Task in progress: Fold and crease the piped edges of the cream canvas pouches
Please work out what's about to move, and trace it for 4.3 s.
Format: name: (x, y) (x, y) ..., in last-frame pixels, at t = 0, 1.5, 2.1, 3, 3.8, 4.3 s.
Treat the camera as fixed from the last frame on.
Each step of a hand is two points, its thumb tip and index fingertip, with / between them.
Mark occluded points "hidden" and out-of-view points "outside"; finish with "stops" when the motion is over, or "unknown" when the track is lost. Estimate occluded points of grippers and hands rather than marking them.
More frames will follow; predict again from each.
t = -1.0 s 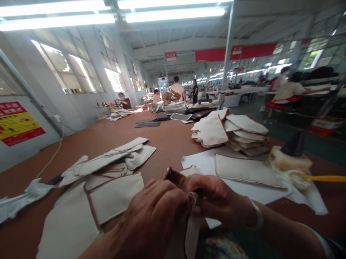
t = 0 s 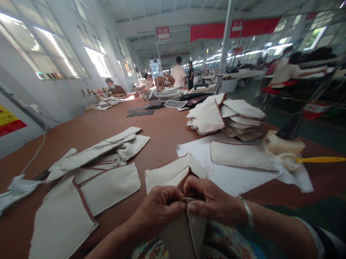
cream canvas pouch with brown piping: (185, 229) (191, 244) (195, 240) (198, 245) (196, 255) (192, 247)
left hand: (188, 206)/(184, 211) (191, 221)/(183, 231) (175, 222)/(177, 226) (181, 222)/(184, 223) (180, 241)/(188, 238) (170, 228)/(176, 236)
right hand: (188, 209)/(188, 202) (195, 221)/(203, 224) (193, 213)/(192, 222) (190, 218)/(191, 226) (204, 231)/(199, 235) (207, 217)/(195, 224)

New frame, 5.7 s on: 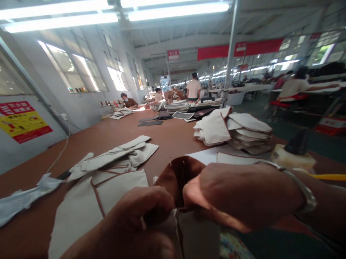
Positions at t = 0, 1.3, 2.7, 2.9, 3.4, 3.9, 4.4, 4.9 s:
cream canvas pouch with brown piping: (189, 230) (198, 220) (200, 227) (200, 229) (203, 227) (204, 234) (203, 228) (203, 231)
left hand: (174, 233)/(167, 220) (197, 204)/(197, 210) (199, 204)/(194, 210) (192, 205)/(194, 214) (197, 204)/(195, 210) (192, 203)/(194, 211) (194, 198)/(195, 213) (194, 208)/(194, 214)
right hand: (207, 217)/(202, 217) (199, 195)/(201, 201) (205, 204)/(200, 198) (206, 205)/(198, 199) (203, 205)/(201, 199) (203, 205)/(198, 206) (203, 204)/(202, 206) (202, 207)/(198, 212)

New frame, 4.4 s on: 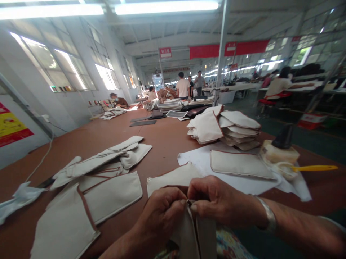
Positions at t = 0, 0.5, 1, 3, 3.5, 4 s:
cream canvas pouch with brown piping: (194, 233) (194, 236) (198, 241) (184, 189) (179, 175) (202, 117)
cream canvas pouch with brown piping: (173, 179) (173, 179) (173, 179) (173, 179) (176, 184) (177, 186)
left hand: (186, 200)/(187, 216) (185, 210)/(186, 216) (196, 211)/(188, 220) unknown
right hand: (194, 206)/(193, 208) (193, 209)/(190, 215) (205, 220)/(198, 221) (197, 214)/(203, 216) (178, 167)/(175, 167) (201, 143)/(201, 143)

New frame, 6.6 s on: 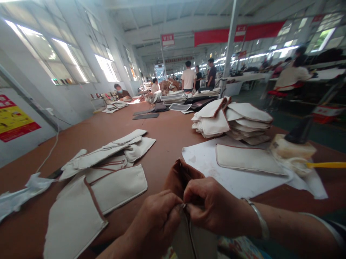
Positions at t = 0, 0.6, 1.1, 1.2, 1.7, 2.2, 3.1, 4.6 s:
cream canvas pouch with brown piping: (190, 232) (187, 237) (198, 237) (201, 236) (203, 242) (205, 238) (197, 241) (204, 249)
left hand: (179, 207)/(183, 219) (183, 218)/(186, 221) (189, 219)/(180, 230) (189, 219)/(179, 230) (193, 223)/(181, 235) (200, 223)/(189, 238) (183, 227)/(186, 225) (184, 234)/(188, 225)
right hand: (191, 205)/(188, 209) (195, 219)/(188, 221) (204, 199)/(202, 217) (203, 201)/(209, 224) (211, 215)/(216, 236) (205, 217)/(215, 230) (202, 224)/(203, 230) (200, 233)/(193, 235)

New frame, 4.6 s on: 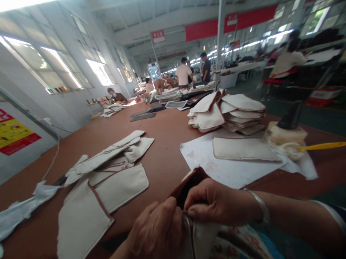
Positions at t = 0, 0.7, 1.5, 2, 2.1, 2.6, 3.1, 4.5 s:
cream canvas pouch with brown piping: (198, 232) (188, 234) (186, 226) (190, 231) (190, 232) (190, 233) (194, 237) (182, 219)
left hand: (177, 219)/(181, 211) (183, 211)/(174, 225) (185, 215)/(187, 218) (187, 221)/(189, 224) (189, 223)/(191, 227) (189, 226)/(188, 232) (185, 240)/(182, 234) (181, 220)/(173, 210)
right hand: (190, 216)/(186, 220) (190, 216)/(188, 219) (197, 212)/(191, 212) (198, 215)/(195, 220) (197, 216)/(195, 222) (209, 215)/(202, 221) (193, 221)/(202, 225) (192, 195)/(179, 185)

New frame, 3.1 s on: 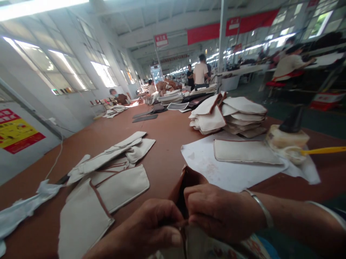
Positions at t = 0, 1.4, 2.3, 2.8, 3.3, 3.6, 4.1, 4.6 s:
cream canvas pouch with brown piping: (194, 236) (182, 218) (194, 219) (193, 222) (191, 225) (197, 225) (199, 225) (198, 227)
left hand: (185, 237)/(182, 233) (182, 219)/(174, 209) (185, 195)/(185, 211) (187, 202)/(188, 210) (193, 200)/(186, 210) (191, 205)/(183, 217) (197, 205)/(187, 219) (187, 223)/(187, 217)
right hand: (193, 220)/(202, 224) (192, 195)/(180, 185) (192, 200)/(192, 200) (195, 200)/(190, 202) (203, 213)/(195, 213) (196, 191)/(201, 207) (200, 203)/(204, 211) (199, 209)/(203, 213)

